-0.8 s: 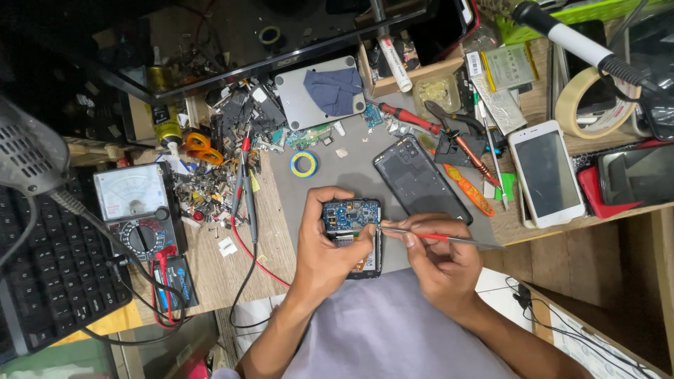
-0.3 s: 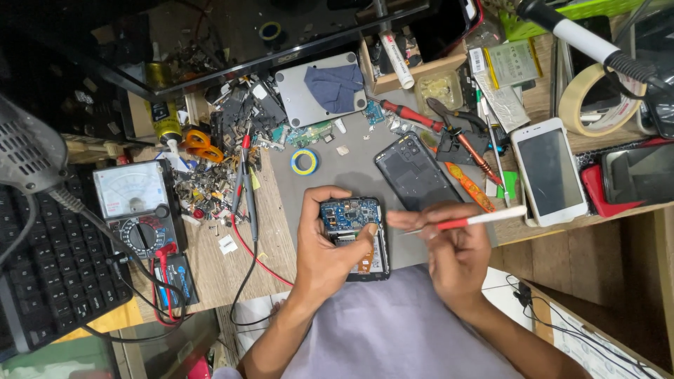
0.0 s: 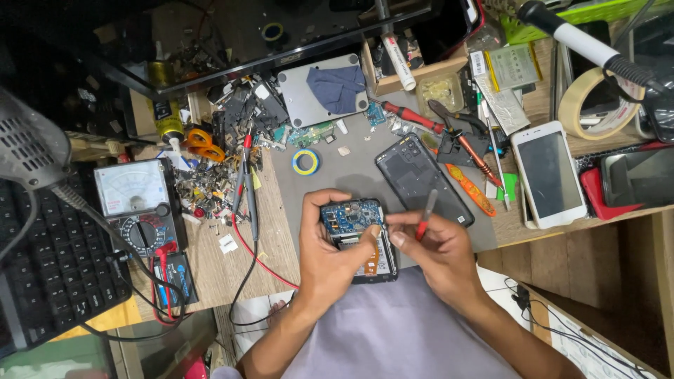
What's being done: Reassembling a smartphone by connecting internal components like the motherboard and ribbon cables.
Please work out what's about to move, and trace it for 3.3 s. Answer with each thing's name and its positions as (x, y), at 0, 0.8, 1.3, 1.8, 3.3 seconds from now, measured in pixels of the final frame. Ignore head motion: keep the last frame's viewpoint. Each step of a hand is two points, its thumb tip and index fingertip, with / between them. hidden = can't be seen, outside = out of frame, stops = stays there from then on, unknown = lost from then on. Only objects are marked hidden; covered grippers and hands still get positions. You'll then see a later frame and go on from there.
opened smartphone with exposed blue motherboard: (361, 239) (366, 252) (374, 254) (375, 248) (374, 245)
thin precision tool with red grip: (425, 216) (437, 235) (438, 235) (438, 228) (433, 216)
left hand: (373, 234)/(346, 198) (389, 257)/(358, 230) (393, 257)/(366, 234) (388, 252)/(364, 214) (383, 245)/(364, 207)
right hand: (397, 241)/(388, 222) (402, 257)/(407, 240) (404, 256)/(411, 240) (405, 245)/(405, 232) (405, 240)/(402, 228)

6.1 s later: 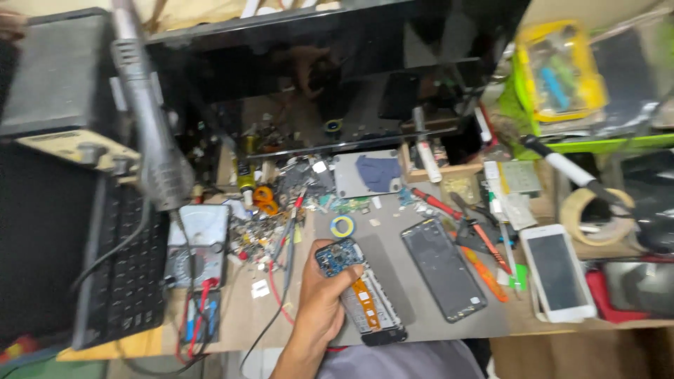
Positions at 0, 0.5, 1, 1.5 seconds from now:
opened smartphone with exposed blue motherboard: (360, 292) (388, 293) (394, 291) (407, 283)
left hand: (357, 274)/(344, 252) (389, 277)/(371, 250) (401, 276)/(377, 253) (401, 291)/(397, 264)
right hand: (648, 368)/(641, 364) (423, 317)/(417, 289) (422, 316)/(418, 302) (440, 306)/(428, 294)

